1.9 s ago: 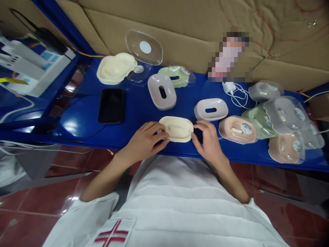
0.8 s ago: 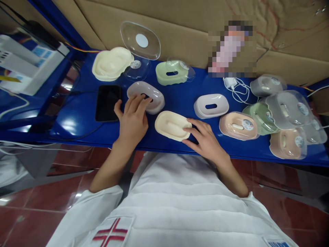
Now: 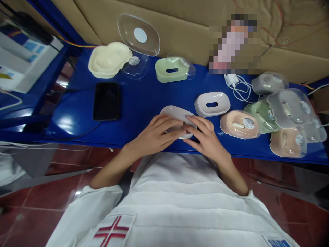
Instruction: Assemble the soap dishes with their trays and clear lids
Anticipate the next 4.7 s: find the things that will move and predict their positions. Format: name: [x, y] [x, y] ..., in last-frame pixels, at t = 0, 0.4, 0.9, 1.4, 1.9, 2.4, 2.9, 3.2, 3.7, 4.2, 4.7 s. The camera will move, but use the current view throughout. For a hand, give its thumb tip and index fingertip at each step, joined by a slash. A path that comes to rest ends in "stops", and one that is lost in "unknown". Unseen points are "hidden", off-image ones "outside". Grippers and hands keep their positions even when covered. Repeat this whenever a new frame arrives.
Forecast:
lilac slotted soap dish: [178, 121] [178, 121] [178, 120] [179, 120] [180, 120] [182, 120] [182, 120] [182, 121] [181, 119] [174, 105] [199, 78]
clear lid with sticker: [184, 67] [184, 67] [186, 67] [182, 75] [182, 97] [182, 116] [182, 118] [182, 118] [182, 116] [174, 102] [200, 74]
lilac slotted soap dish: [212, 104] [212, 104] [212, 104] [212, 104] [212, 104] [212, 104] [212, 104] [212, 104] [212, 104] [213, 104] [198, 106]
left hand: [175, 136]/[184, 133] [172, 133]/[179, 123] [178, 87]/[186, 79] [177, 84]/[183, 77] [173, 109]/[177, 97] [173, 130]/[180, 122] [172, 131]/[183, 119] [172, 131]/[183, 121] [171, 129]/[182, 119] [173, 118]/[176, 105] [181, 89]/[186, 74]
right hand: [185, 141]/[181, 126] [186, 138]/[180, 128] [187, 137]/[180, 126] [187, 137]/[182, 126] [188, 137]/[190, 120] [188, 137]/[188, 118] [189, 137]/[185, 124] [189, 137]/[186, 124] [190, 136]/[185, 122] [194, 127]/[199, 110] [190, 134]/[186, 119]

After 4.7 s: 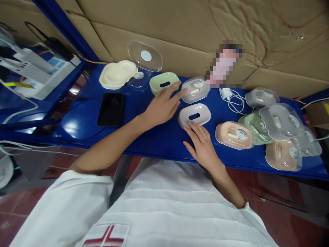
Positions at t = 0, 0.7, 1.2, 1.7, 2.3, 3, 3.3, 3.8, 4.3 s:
lilac slotted soap dish: [195, 116] [184, 127] [189, 126] [178, 131] [177, 132] [177, 132] [177, 131] [177, 132] [177, 145]
cream soap tray: [123, 71] [122, 68] [169, 135] [177, 132] [176, 132] [177, 132] [177, 131] hidden hidden
clear lid with sticker: [145, 56] [145, 56] [145, 56] [145, 56] [145, 56] [157, 60] [159, 65] [172, 119] [174, 131]
left hand: [179, 100]/[184, 88] [129, 87]/[122, 83] [158, 143]/[166, 136] [168, 146]/[174, 141] [151, 107]/[153, 93] [143, 65]/[130, 39] [154, 62]/[146, 50] [155, 119]/[154, 119] [161, 131]/[159, 134]
right hand: [186, 142]/[182, 127] [189, 140]/[185, 130] [189, 138]/[190, 132] [182, 146]/[180, 139] [181, 146]/[177, 139] [182, 147]/[177, 139] [182, 147]/[178, 139] [182, 147]/[178, 140] [180, 152]/[180, 144]

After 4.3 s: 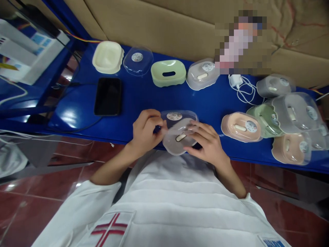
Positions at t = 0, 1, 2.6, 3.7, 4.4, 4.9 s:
lilac slotted soap dish: [181, 137] [181, 123] [184, 118] [184, 101] [183, 98] [183, 96]
clear lid with sticker: [178, 122] [181, 119] [183, 114] [184, 98] [184, 94] [184, 91]
left hand: [164, 121]/[162, 125] [174, 141]/[169, 137] [180, 130]/[177, 123] unknown
right hand: [183, 144]/[185, 136] [193, 139]/[194, 119] [191, 132]/[189, 116] [189, 107]/[186, 105] unknown

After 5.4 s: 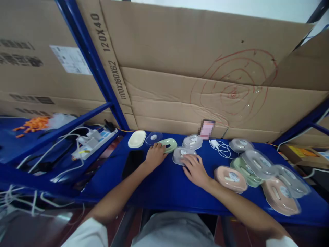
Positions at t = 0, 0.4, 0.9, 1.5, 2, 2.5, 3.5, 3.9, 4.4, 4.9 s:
lilac slotted soap dish: [184, 156] [185, 156] [187, 159] [176, 153] [172, 146] stops
clear lid with sticker: [184, 153] [185, 153] [187, 157] [175, 151] [172, 143] stops
green slotted soap dish: [168, 145] [169, 146] [165, 154] [164, 172] [168, 165] [171, 162] [181, 173] stops
cream soap tray: [137, 139] [137, 139] [137, 139] [137, 139] [137, 139] [141, 138] [178, 182] [180, 174] stops
left hand: [167, 153]/[165, 149] [169, 154]/[167, 151] [163, 167]/[164, 161] [161, 184]/[162, 180] [158, 158]/[162, 155] [145, 146]/[144, 142] [171, 185]/[177, 177] [174, 186]/[177, 179] [174, 186]/[177, 183] [157, 146]/[156, 135]
right hand: [185, 166]/[180, 160] [187, 173]/[182, 163] [183, 181]/[178, 175] [182, 161]/[178, 154] [171, 178]/[168, 172] [174, 172]/[171, 169] [188, 187]/[182, 180] [190, 184]/[182, 178] [187, 187]/[181, 180] [186, 187]/[181, 179]

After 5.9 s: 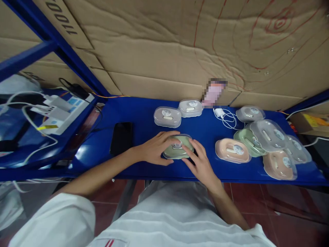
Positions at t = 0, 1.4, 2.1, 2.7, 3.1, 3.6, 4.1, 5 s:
lilac slotted soap dish: [190, 108] [190, 108] [185, 112] [185, 113] [185, 112] [184, 112] stops
clear lid with sticker: [191, 106] [191, 106] [185, 109] [186, 111] [199, 112] stops
lilac slotted soap dish: [168, 117] [168, 117] [163, 119] [165, 120] [164, 118] [162, 116] [160, 117] [150, 125]
clear lid with sticker: [167, 115] [167, 115] [163, 116] [160, 110] [156, 105] stops
green slotted soap dish: [178, 148] [175, 144] [175, 144] [175, 144] [175, 144] [175, 144] [175, 144] [178, 138]
clear lid with sticker: [177, 145] [176, 141] [176, 141] [176, 141] [176, 141] [176, 141] [175, 143] [186, 111]
left hand: [171, 160]/[180, 143] [170, 137]/[175, 124] [161, 119]/[161, 111] [167, 129]/[167, 122] [164, 124]/[166, 119] [159, 121]/[163, 115] [157, 117]/[159, 115] [177, 145]/[183, 143]
right hand: [184, 160]/[181, 146] [193, 130]/[188, 120] [184, 116]/[186, 108] [186, 115]/[186, 111] [182, 119]/[182, 113] [186, 117]/[182, 112] [176, 159]/[167, 133] [189, 116]/[184, 109]

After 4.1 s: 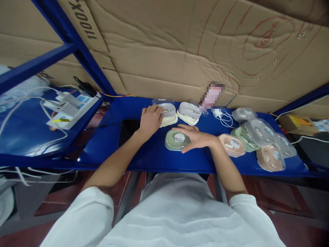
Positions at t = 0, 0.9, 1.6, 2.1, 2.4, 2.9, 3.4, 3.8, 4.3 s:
green slotted soap dish: [177, 141] [182, 133] [171, 106] [164, 104] [163, 104] [160, 102] stops
cream soap tray: hidden hidden [174, 134] [174, 132] [177, 127] [178, 123] stops
clear lid with sticker: [178, 138] [189, 109] [190, 106] stops
pink slotted soap dish: [231, 146] [231, 146] [231, 146] [231, 146] [231, 146] [206, 141] [199, 135] [191, 133] [193, 137]
clear lid with sticker: [233, 144] [233, 144] [233, 144] [233, 144] [233, 144] [209, 138] [210, 123] [212, 124] [212, 124]
cream soap tray: hidden hidden hidden hidden hidden [204, 141] [199, 135] [190, 140] [193, 138]
left hand: [162, 114]/[164, 113] [180, 140]/[186, 139] [169, 116]/[175, 113] [161, 112]/[163, 102] [163, 114]/[162, 102] [189, 146]/[195, 138] [186, 144]/[193, 137] [184, 142]/[190, 134] [185, 145]/[192, 139]
right hand: [180, 152]/[171, 129] [192, 114]/[187, 108] [170, 139]/[174, 137] [174, 142]/[171, 135] [183, 135]/[177, 127] [210, 150]/[210, 138] [209, 133]/[206, 125] [193, 146]/[189, 138] [204, 96]/[228, 90]

